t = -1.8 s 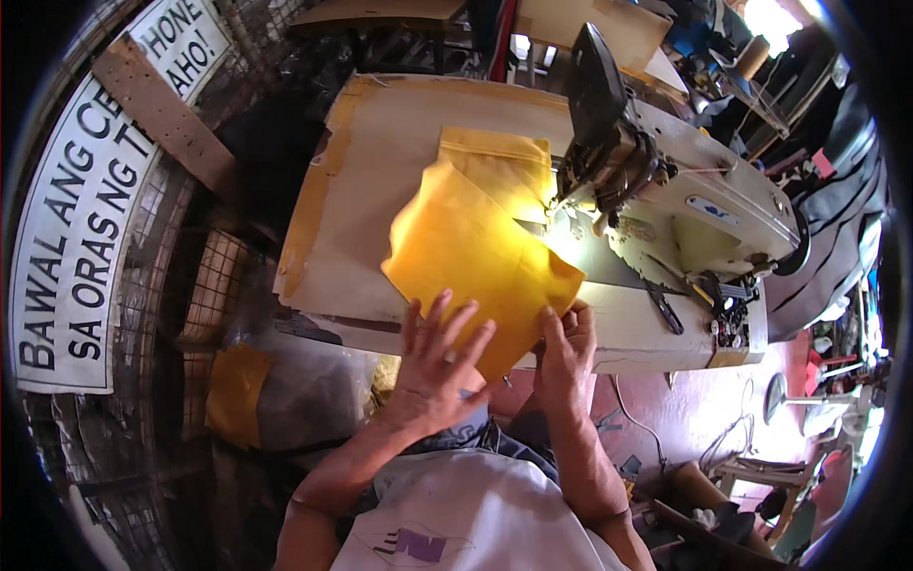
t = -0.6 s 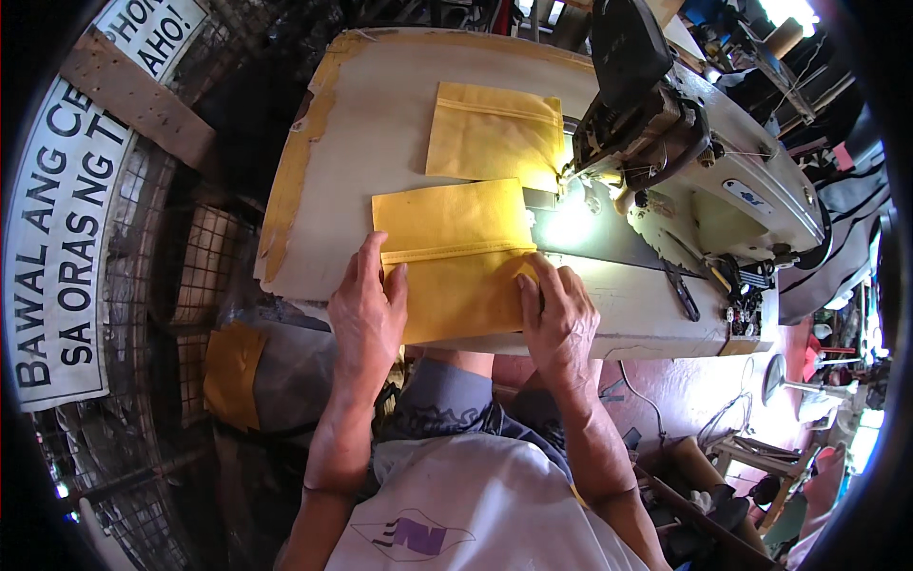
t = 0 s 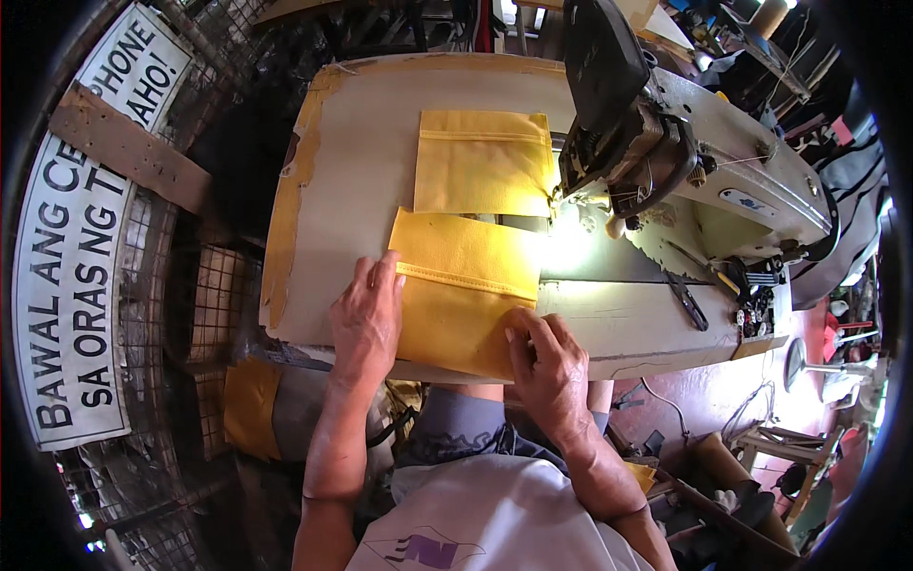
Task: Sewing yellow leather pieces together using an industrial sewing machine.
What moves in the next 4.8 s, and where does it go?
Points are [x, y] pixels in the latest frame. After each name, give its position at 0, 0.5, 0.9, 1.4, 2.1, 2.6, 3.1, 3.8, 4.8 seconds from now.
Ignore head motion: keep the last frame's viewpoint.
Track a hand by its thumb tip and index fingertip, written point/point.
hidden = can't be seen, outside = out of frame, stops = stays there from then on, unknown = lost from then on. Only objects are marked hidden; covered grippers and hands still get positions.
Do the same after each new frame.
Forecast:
yellow leather piece: [465, 293] [462, 289] [460, 290] [460, 288] [445, 293] [445, 292] [451, 291] [441, 289] [482, 285]
left hand: [399, 280]/[391, 252] [398, 271]/[373, 240] [398, 268]/[373, 240] [397, 269]/[380, 249] [376, 279]/[382, 256] [380, 277]/[381, 257] [381, 290]/[378, 260] [486, 312]/[493, 275] [533, 286]/[545, 248]
right hand: [513, 334]/[518, 314] [515, 327]/[519, 298] [521, 340]/[523, 292] [523, 344]/[524, 287] [498, 336]/[505, 302] [499, 343]/[507, 298] [514, 343]/[517, 297] [520, 337]/[524, 302] [548, 325]/[553, 287]

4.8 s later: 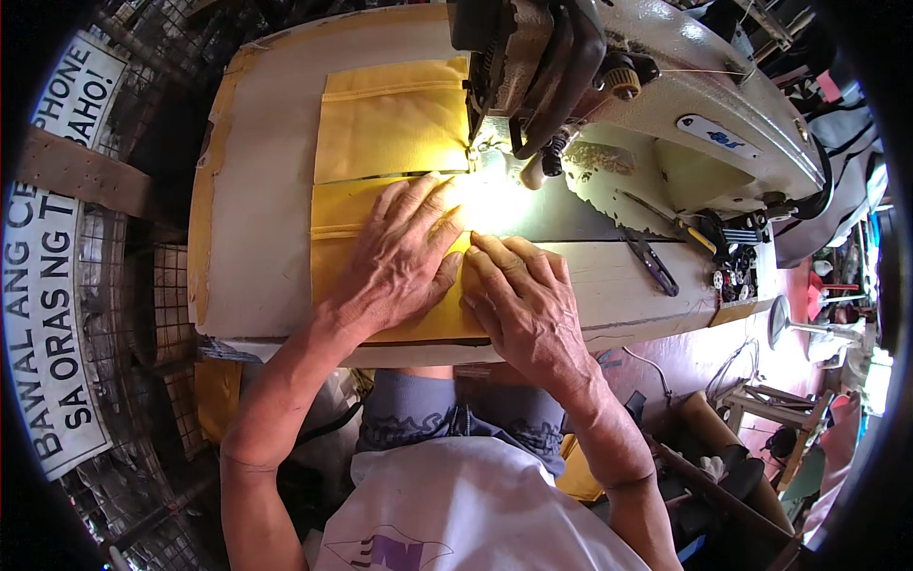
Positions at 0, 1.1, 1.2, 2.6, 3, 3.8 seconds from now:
yellow leather piece: [395, 257] [391, 227] [391, 228] [391, 209] [393, 202] [391, 164]
left hand: [457, 253]/[468, 208] [447, 226]/[460, 189] [447, 230]/[460, 195] [452, 241]/[459, 180] [463, 242]/[469, 206] [453, 208]/[462, 166]
right hand: [477, 297]/[477, 252] [478, 272]/[476, 225] [477, 271]/[476, 225] [478, 246]/[479, 201] [496, 304]/[489, 267] [483, 264]/[480, 228]

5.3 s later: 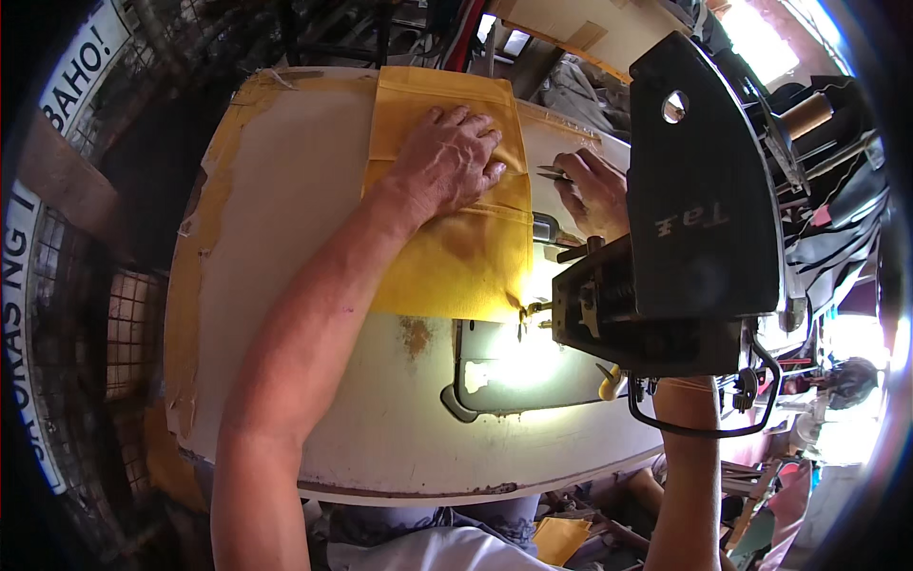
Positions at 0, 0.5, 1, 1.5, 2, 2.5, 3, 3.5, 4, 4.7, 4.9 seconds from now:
yellow leather piece: [445, 120] [444, 118] [435, 106] [270, 389] [273, 392] [282, 419] [450, 464] [459, 455] [466, 441] [466, 417] [483, 429]
black thread snips: [558, 176] [530, 173] [596, 294] [634, 392] [636, 382] [642, 402] stops
left hand: [501, 166]/[494, 131] [504, 165]/[494, 132] [489, 149]/[498, 130] [188, 403]/[219, 389] [281, 333]/[285, 282] [317, 369]/[303, 319] [475, 387]/[494, 356] [479, 384]/[507, 356] [485, 376]/[501, 349] [486, 355]/[509, 320] [489, 383]/[510, 357]
right hand: [564, 184]/[562, 169] [539, 185]/[535, 167] [624, 371]/[636, 344] [630, 385]/[645, 361] [635, 376]/[647, 355] [418, 419]/[395, 401] [489, 481]/[502, 455] [469, 483]/[482, 453] [472, 475]/[485, 442] [469, 462]/[492, 419] [488, 471]/[511, 441]

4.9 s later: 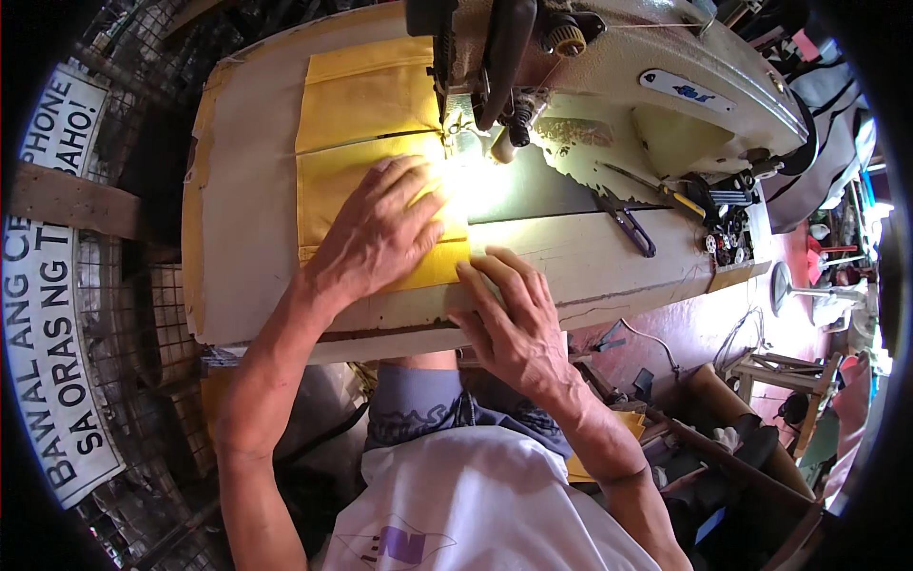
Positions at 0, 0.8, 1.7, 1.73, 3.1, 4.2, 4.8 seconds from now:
yellow leather piece: [368, 94] [368, 94] [368, 94] [368, 94] [368, 94] [357, 33] [358, 29]
yellow leather piece: [381, 214] [381, 214] [371, 163] [370, 161] [368, 113] stops
black thread snips: [629, 226] [629, 226] [629, 226] [629, 226] [629, 226] [497, 50] [454, 46]
left hand: [433, 213]/[443, 181] [434, 253]/[449, 233] [418, 202]/[437, 184] [417, 200]/[436, 182] [416, 175]/[431, 156] [418, 51]/[412, 32] [420, 52]/[414, 29]
right hand: [458, 312]/[460, 262] [466, 316]/[468, 279] [458, 269]/[461, 220] [457, 266]/[460, 216] unknown

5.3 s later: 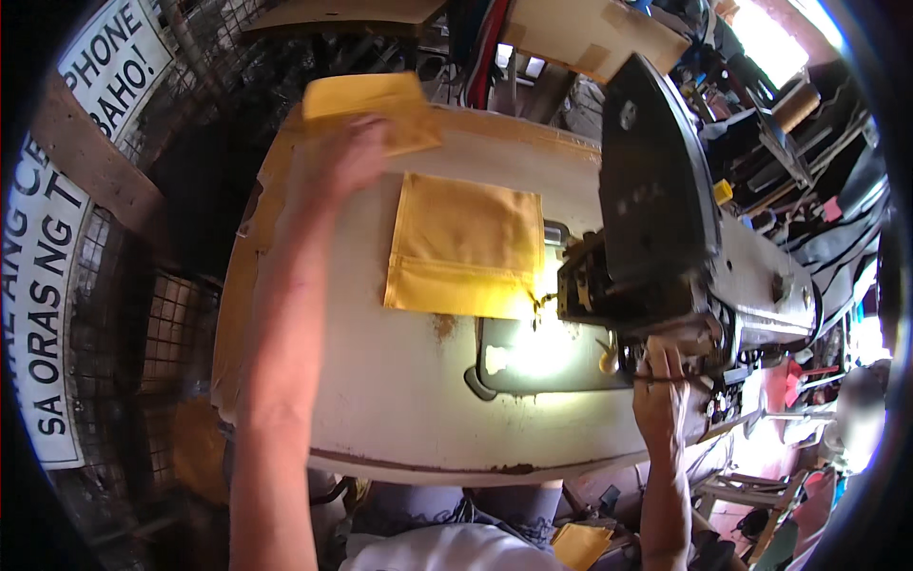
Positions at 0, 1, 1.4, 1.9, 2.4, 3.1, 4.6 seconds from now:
yellow leather piece: [368, 114] [471, 409] [473, 408] [473, 398] [477, 381] [473, 378] [464, 292]
black thread snips: [594, 256] [668, 407] stops
left hand: [388, 148]/[395, 134] [461, 376]/[478, 343] [505, 373]/[527, 340] [504, 366]/[520, 332] [509, 354]/[521, 324] [502, 401]/[522, 388] [495, 357]/[515, 332]
right hand: [646, 362]/[647, 335] [528, 404]/[537, 372] [523, 403]/[539, 362] [527, 395]/[542, 350] [548, 413]/[558, 387] [534, 444]/[539, 416] [531, 396]/[542, 336]

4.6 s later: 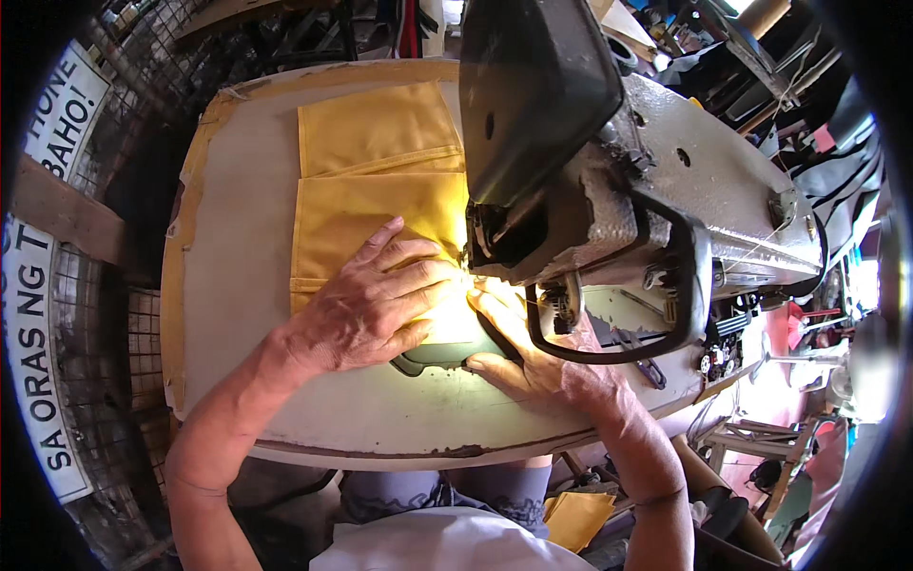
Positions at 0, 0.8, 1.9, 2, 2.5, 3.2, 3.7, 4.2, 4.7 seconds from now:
yellow leather piece: [379, 254] [377, 221] [388, 204] [385, 203] [387, 201] [379, 198] stops
yellow leather piece: [378, 131] [378, 131] [382, 94] [384, 92] [386, 89] [310, 90] [229, 342] [394, 418] [382, 401]
black thread snips: [646, 367] [646, 367] [532, 144] [510, 129] [483, 124] [579, 253] [633, 349] [635, 374] [635, 374]
left hand: [428, 324]/[446, 292] [433, 282]/[442, 255] [434, 115]/[427, 95] [435, 116]/[428, 93] [437, 116]/[431, 85] [380, 101]/[352, 72] [295, 372]/[260, 317] [395, 385]/[385, 331] [372, 357]/[350, 287]
right hand: [477, 365]/[482, 294] [539, 362]/[552, 324] [569, 191]/[560, 177] [538, 157]/[530, 143] [504, 134]/[494, 116] [611, 309]/[617, 272] [628, 340]/[639, 313] [435, 382]/[442, 333] [429, 390]/[483, 321]

